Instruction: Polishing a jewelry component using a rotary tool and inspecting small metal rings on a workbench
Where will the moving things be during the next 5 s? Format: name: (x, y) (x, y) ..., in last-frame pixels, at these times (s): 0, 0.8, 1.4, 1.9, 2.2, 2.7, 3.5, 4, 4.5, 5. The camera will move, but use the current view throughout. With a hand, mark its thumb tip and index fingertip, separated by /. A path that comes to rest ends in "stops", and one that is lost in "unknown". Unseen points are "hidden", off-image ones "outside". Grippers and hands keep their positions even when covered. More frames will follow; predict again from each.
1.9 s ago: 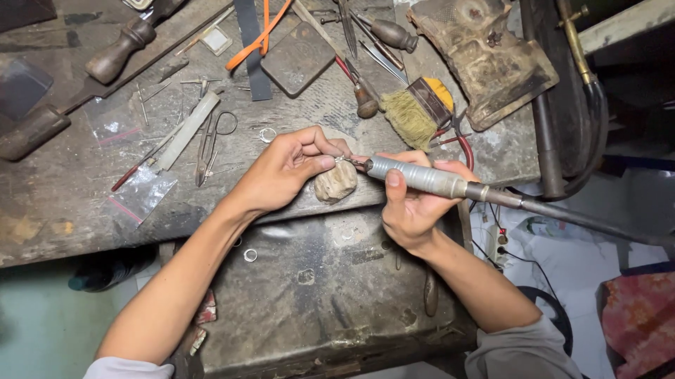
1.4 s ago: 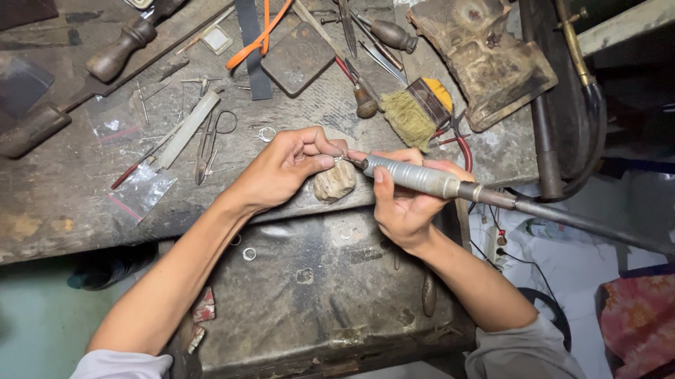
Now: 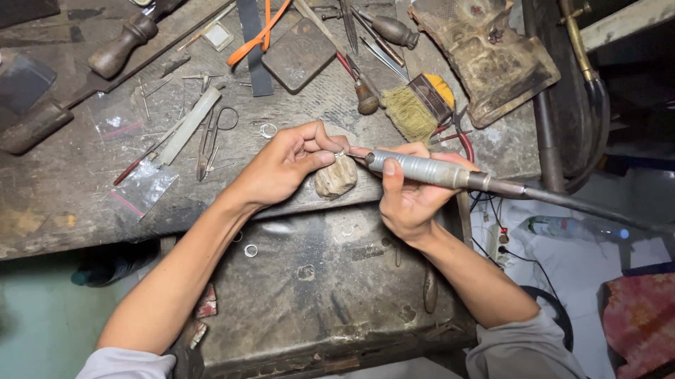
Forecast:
silver rotary tool handpiece: (420, 169) (417, 167) (417, 173) (430, 177) (439, 167) (441, 158) (437, 155) (432, 160) (427, 170) (424, 170)
wide silver ring: (340, 154) (340, 153) (341, 153) (339, 153) (339, 147) (332, 138) (332, 136) (341, 150) stops
left hand: (339, 158)/(344, 152) (340, 159)/(345, 153) (339, 159)/(345, 155) (334, 155)/(342, 149) (333, 148)/(344, 134) (326, 134)/(334, 125) (323, 127)/(330, 135) (340, 154)/(343, 134) (338, 157)/(347, 149) (338, 157)/(341, 153)
right hand: (399, 164)/(440, 158) (386, 158)/(431, 153) (387, 163)/(429, 161) (406, 170)/(448, 167) (417, 163)/(458, 158) (419, 158)/(460, 150) (424, 156)/(457, 146) (416, 156)/(452, 145) (416, 170)/(450, 162) (407, 169)/(444, 161)

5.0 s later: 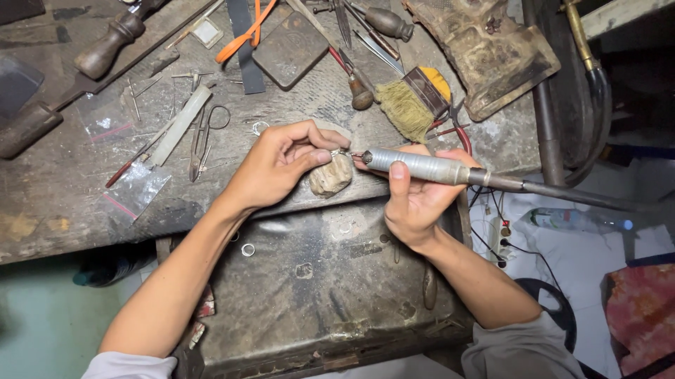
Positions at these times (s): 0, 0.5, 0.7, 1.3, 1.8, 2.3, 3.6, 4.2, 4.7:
right hand: (401, 166)/(438, 157) (377, 167)/(435, 162) stops

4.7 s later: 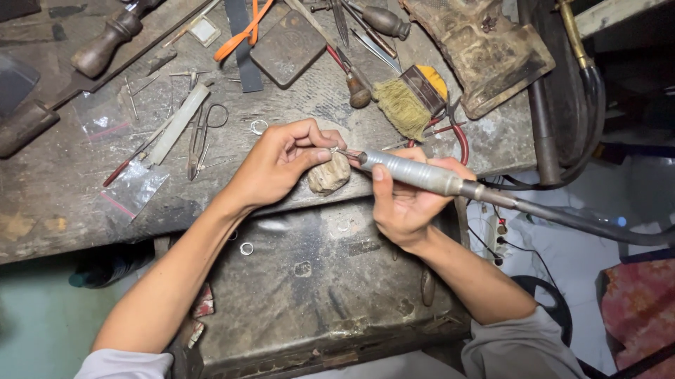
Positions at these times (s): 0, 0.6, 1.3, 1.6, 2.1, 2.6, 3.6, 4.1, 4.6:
silver rotary tool handpiece: (413, 173) (413, 168) (414, 170) (456, 154) (404, 157) stops
wide silver ring: (333, 149) (333, 149) (332, 150) (331, 151) (304, 201) (311, 234) (310, 237) (309, 225) (310, 233)
yellow-handled brush: (411, 100) (411, 100) (411, 100) (411, 100) (411, 100) (411, 100) (390, 226) (364, 222) (353, 236)
left hand: (329, 154)/(329, 151) (327, 153)/(332, 147) (329, 154)/(333, 148) (327, 150)/(334, 142) (311, 214)/(311, 187) (315, 241)/(317, 226) (310, 237)/(314, 232) (306, 229)/(314, 223) (312, 231)/(316, 227)
right hand: (379, 164)/(437, 160) (377, 165)/(427, 161) (374, 163)/(428, 158) (436, 156)/(465, 144) (440, 192)/(447, 185) (425, 111)/(448, 70) (391, 235)/(420, 218) (372, 229)/(374, 211) (376, 236)/(363, 227)

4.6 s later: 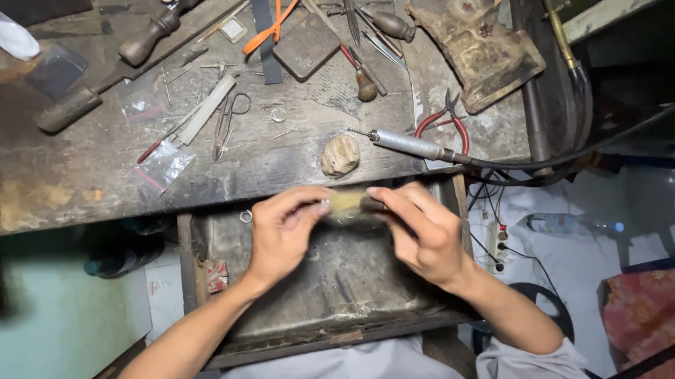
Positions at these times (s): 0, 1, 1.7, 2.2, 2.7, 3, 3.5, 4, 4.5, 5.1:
wide silver ring: (325, 203) (349, 153) (346, 168) (348, 169) (348, 170) (347, 170) (346, 168) (303, 161) (292, 168) (292, 168)
yellow-handled brush: (364, 203) (434, 98) stops
left hand: (327, 202)/(331, 198) (350, 157)/(350, 142) (339, 163)/(345, 157) (342, 165)/(348, 155) (342, 166)/(349, 158) (341, 166)/(348, 158) (339, 169)/(340, 132) (302, 166)/(309, 127) (328, 239)/(346, 223) (334, 252)/(348, 238)
right hand: (384, 205)/(374, 194) (441, 110)/(465, 76) (351, 173)/(355, 166) (352, 172)/(355, 163) (349, 173)/(354, 165) (349, 171)/(353, 164) (349, 165)/(353, 159) (371, 144)/(381, 139) (359, 120)/(357, 99) (272, 175)/(266, 166)

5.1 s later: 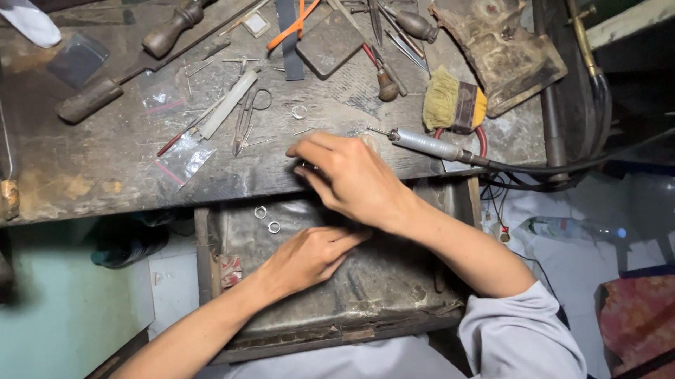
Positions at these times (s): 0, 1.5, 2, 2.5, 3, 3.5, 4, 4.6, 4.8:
silver rotary tool handpiece: (427, 144) (427, 144) (427, 144) (427, 144) (427, 144) (435, 141) (488, 64) (506, 75) (499, 76)
left hand: (352, 250)/(367, 236) (231, 130)/(232, 114) (263, 130)/(266, 119) (260, 161)/(280, 114) (296, 149)/(305, 134) (362, 140)/(370, 119) (344, 139)/(346, 118) (316, 177)/(321, 163) (322, 179)/(326, 159)
right hand: (301, 171)/(294, 163) (395, 214)/(389, 213) (413, 182)/(409, 177) (355, 211)/(351, 209) (358, 208)/(352, 206) (433, 149)/(447, 136) (476, 77)/(496, 63) (500, 114)/(515, 101) (519, 135)/(533, 124)

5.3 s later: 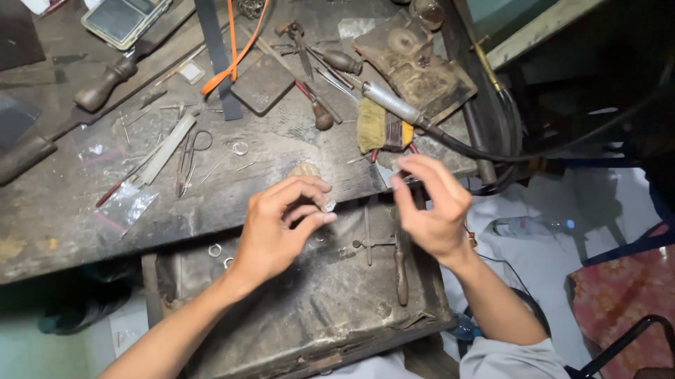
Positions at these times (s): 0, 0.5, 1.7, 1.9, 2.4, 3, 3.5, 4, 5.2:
wide silver ring: (329, 206) (325, 206) (306, 196) (287, 172) (317, 102) (284, 110) (232, 204) (240, 190) (212, 190)
yellow-handled brush: (384, 127) (384, 127) (384, 127) (384, 127) (384, 127) (377, 125) (388, 122) (348, 174) hidden
graver with round wooden handle: (322, 116) (322, 116) (322, 116) (322, 116) (322, 119) (326, 94) stops
left hand: (332, 216)/(324, 207) (328, 216)/(325, 209) (303, 199)/(301, 203) (289, 187)/(288, 176) (332, 146)/(315, 116) (297, 138)/(283, 115) (248, 211)/(229, 209) (244, 193)/(239, 195) (208, 198)/(203, 199)
right hand: (393, 177)/(395, 167) (334, 212)/(331, 205) (322, 217)/(322, 199) (323, 214)/(323, 197) (355, 167)/(352, 161) (368, 131)/(404, 122) (394, 127)/(411, 93) (374, 193)/(332, 174) (277, 176)/(247, 125)

